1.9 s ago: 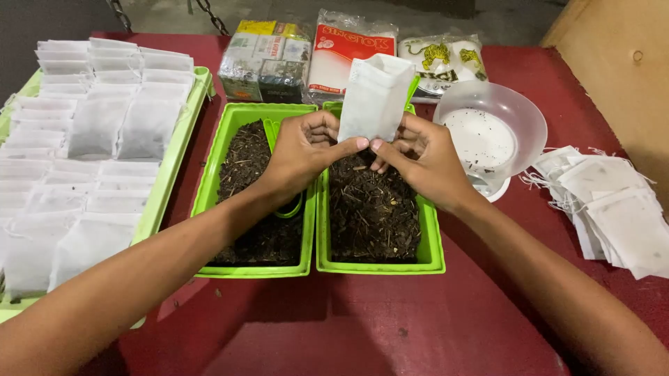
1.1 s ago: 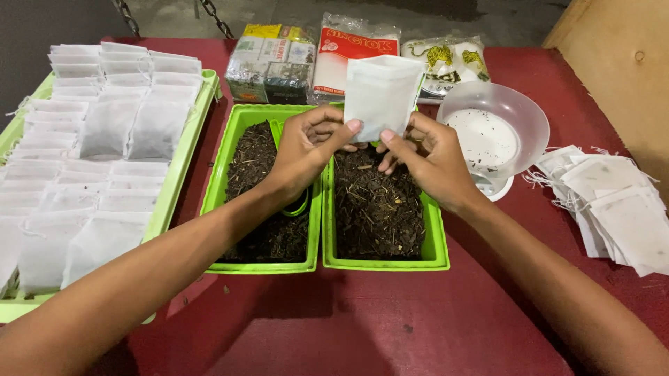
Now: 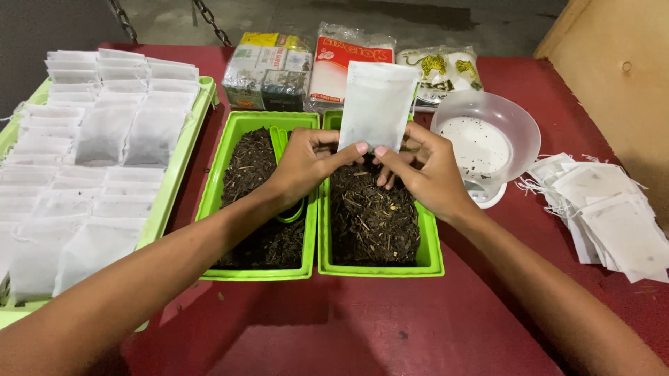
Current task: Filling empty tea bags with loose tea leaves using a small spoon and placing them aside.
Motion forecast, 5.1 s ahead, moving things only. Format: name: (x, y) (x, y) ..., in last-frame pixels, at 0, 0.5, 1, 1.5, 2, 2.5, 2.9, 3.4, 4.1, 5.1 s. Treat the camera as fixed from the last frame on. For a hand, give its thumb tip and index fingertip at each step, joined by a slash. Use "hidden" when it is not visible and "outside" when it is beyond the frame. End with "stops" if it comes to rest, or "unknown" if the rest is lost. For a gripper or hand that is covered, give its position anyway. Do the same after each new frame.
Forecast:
white drawstring tea bag: (376, 107) (379, 106) (378, 112) (381, 111) (373, 130) (373, 121) (377, 118) (379, 124) (384, 166) (386, 158)
left hand: (367, 149)/(368, 147) (367, 144)/(368, 143) (363, 147)/(367, 146) (360, 137)/(367, 145) (356, 136)/(360, 140) (344, 127)/(351, 132) (359, 145)/(357, 134) (363, 148)/(367, 134) (364, 166)/(369, 127) (368, 169)/(373, 135)
right hand: (382, 155)/(375, 134) (382, 154)/(372, 135) (381, 159)/(375, 142) (389, 144)/(379, 153) (387, 147)/(379, 146) (380, 162)/(375, 148) (377, 162)/(372, 135) (385, 150)/(380, 153) (376, 170)/(376, 129) (396, 172)/(376, 135)

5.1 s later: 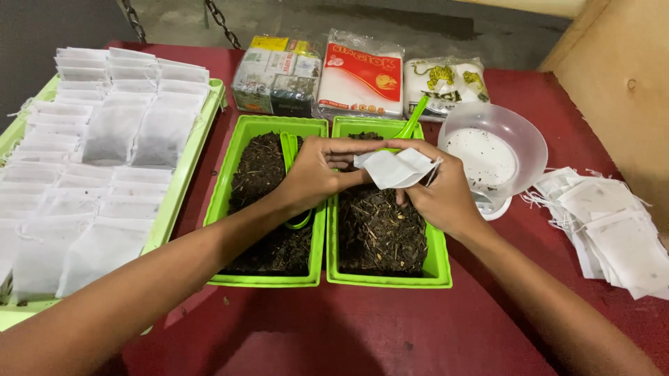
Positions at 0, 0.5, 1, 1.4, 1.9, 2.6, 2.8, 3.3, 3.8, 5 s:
white drawstring tea bag: (397, 167) (386, 135) (395, 127) (392, 131) (394, 124) (393, 122) (394, 127) (398, 119) (398, 128) (393, 138)
left hand: (380, 178)/(386, 144) (382, 154)/(384, 146) (382, 169)/(379, 157) (381, 162)/(381, 154) (378, 168)/(373, 147) (374, 152)/(376, 138) (377, 157)/(381, 142) (370, 157)/(373, 168) (377, 167)/(382, 148) (377, 175)/(381, 151)
right hand: (406, 181)/(388, 145) (388, 173)/(384, 152) (386, 176)/(388, 143) (390, 172)/(387, 144) (396, 165)/(392, 138) (398, 165)/(391, 140) (405, 162)/(396, 141) (403, 163)/(407, 141) (408, 166)/(412, 152) (394, 170)/(392, 153)

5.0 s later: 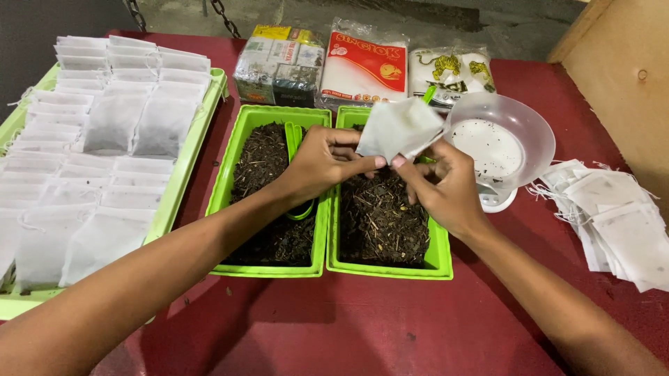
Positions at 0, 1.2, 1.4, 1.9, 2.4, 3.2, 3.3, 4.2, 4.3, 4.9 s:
white drawstring tea bag: (398, 129) (404, 134) (407, 143) (397, 149) (399, 162) (384, 153) (387, 158) (387, 160) (379, 156) (353, 144)
green plastic spoon: (425, 102) (425, 102) (425, 102) (425, 102) (425, 102) (425, 102) (425, 102) (425, 102) (425, 102) (401, 127)
left hand: (382, 167)/(386, 143) (377, 155)/(376, 138) (381, 159)/(377, 128) (382, 161)/(379, 149) (389, 177)/(382, 150) (373, 143)/(374, 134) (378, 152)/(379, 143) (374, 140)/(375, 128) (368, 135)/(370, 125) (341, 130)/(342, 121)
right hand: (399, 163)/(397, 145) (401, 163)/(395, 148) (397, 169)/(402, 182) (390, 176)/(397, 165) (398, 174)/(402, 162) (406, 166)/(400, 154) (399, 172)/(396, 154) (408, 159)/(407, 148) (404, 158)/(406, 146) (396, 124)/(408, 104)

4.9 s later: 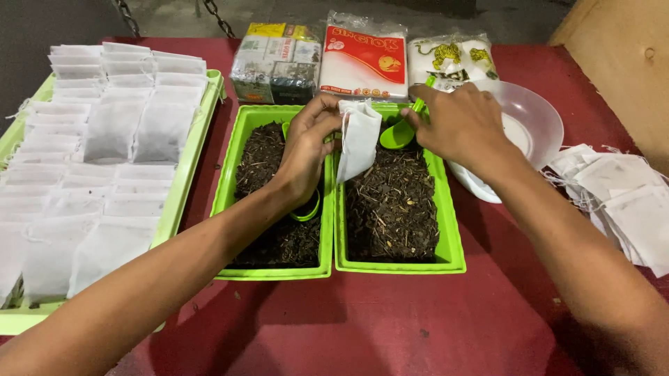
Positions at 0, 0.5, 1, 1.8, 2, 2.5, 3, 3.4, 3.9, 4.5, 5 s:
white drawstring tea bag: (358, 139) (365, 137) (359, 128) (366, 124) (373, 125) (371, 123) (370, 124) (371, 127) (373, 130) (373, 132) (376, 135)
green plastic spoon: (409, 119) (416, 106) (403, 111) (431, 119) (420, 132) (428, 117) (414, 131) (421, 117) (429, 110) (427, 130) (443, 112)
left hand: (344, 126)/(345, 116) (355, 126)/(357, 115) (348, 109)/(349, 99) (353, 114)/(356, 98) (359, 117)/(360, 101) (356, 115)/(359, 100) (356, 111)/(354, 93) (358, 113)/(354, 95) (361, 115)/(357, 97) (362, 116)/(358, 99) (364, 125)/(363, 109)
right hand: (401, 116)/(412, 95) (418, 97)/(425, 55) (412, 112)/(395, 103) (423, 115)/(419, 107) (416, 133)/(415, 131) (429, 115)/(414, 107) (414, 135)/(397, 125) (431, 113)/(417, 105) (441, 102)/(429, 91) (429, 130)/(424, 116) (450, 94)/(449, 94)

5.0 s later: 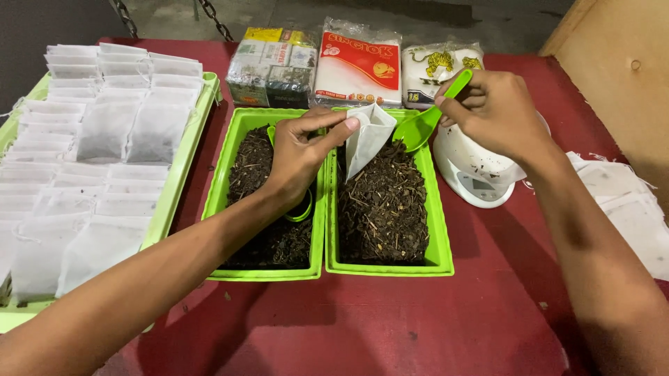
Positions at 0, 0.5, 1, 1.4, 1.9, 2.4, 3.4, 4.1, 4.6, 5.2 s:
green plastic spoon: (430, 116) (422, 122) (419, 120) (421, 119) (417, 122) (408, 126) (462, 73) (438, 74) (408, 128) (420, 104)
left hand: (354, 127)/(354, 112) (359, 124)/(355, 112) (358, 130)/(356, 113) (351, 129)/(354, 115) (355, 128)/(355, 113) (356, 127)/(357, 113) (359, 129)/(360, 117) (350, 126)/(352, 109) (344, 119)/(348, 109) (340, 123)/(345, 109)
right hand: (439, 100)/(438, 99) (430, 113)/(424, 105) (425, 110)/(420, 100) (428, 111)/(424, 103) (421, 114)/(418, 104) (415, 119)/(410, 112) (472, 54)/(483, 48) (451, 61)/(451, 58) (409, 123)/(402, 89) (414, 117)/(416, 69)

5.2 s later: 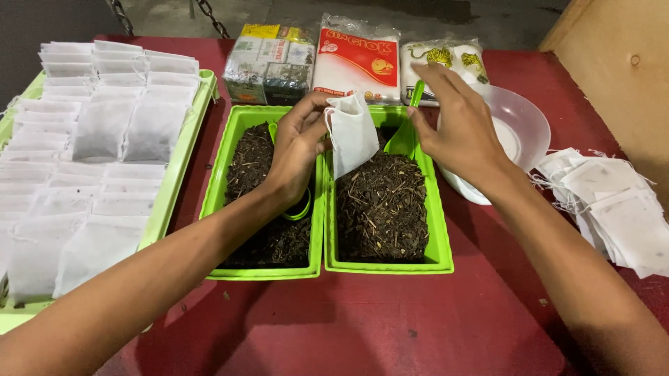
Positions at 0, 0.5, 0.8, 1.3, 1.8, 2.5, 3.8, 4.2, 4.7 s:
white drawstring tea bag: (352, 134) (351, 118) (377, 99) (386, 106) (384, 104) (388, 116) (378, 127) (388, 112) (375, 130)
left hand: (338, 121)/(342, 106) (328, 110)/(343, 101) (370, 139)/(370, 121) (381, 156)/(377, 141) (381, 158)/(368, 156) (383, 162)/(381, 151) (374, 154)/(376, 130) (375, 150)/(379, 134) (372, 153)/(373, 134)
right hand: (412, 114)/(413, 65) (387, 145)/(378, 141) (392, 136)/(395, 123) (389, 152)/(383, 144) (399, 148)/(394, 140) (401, 149)/(396, 144) (400, 158)/(403, 134) (396, 154)/(398, 137) (390, 169)/(400, 137)

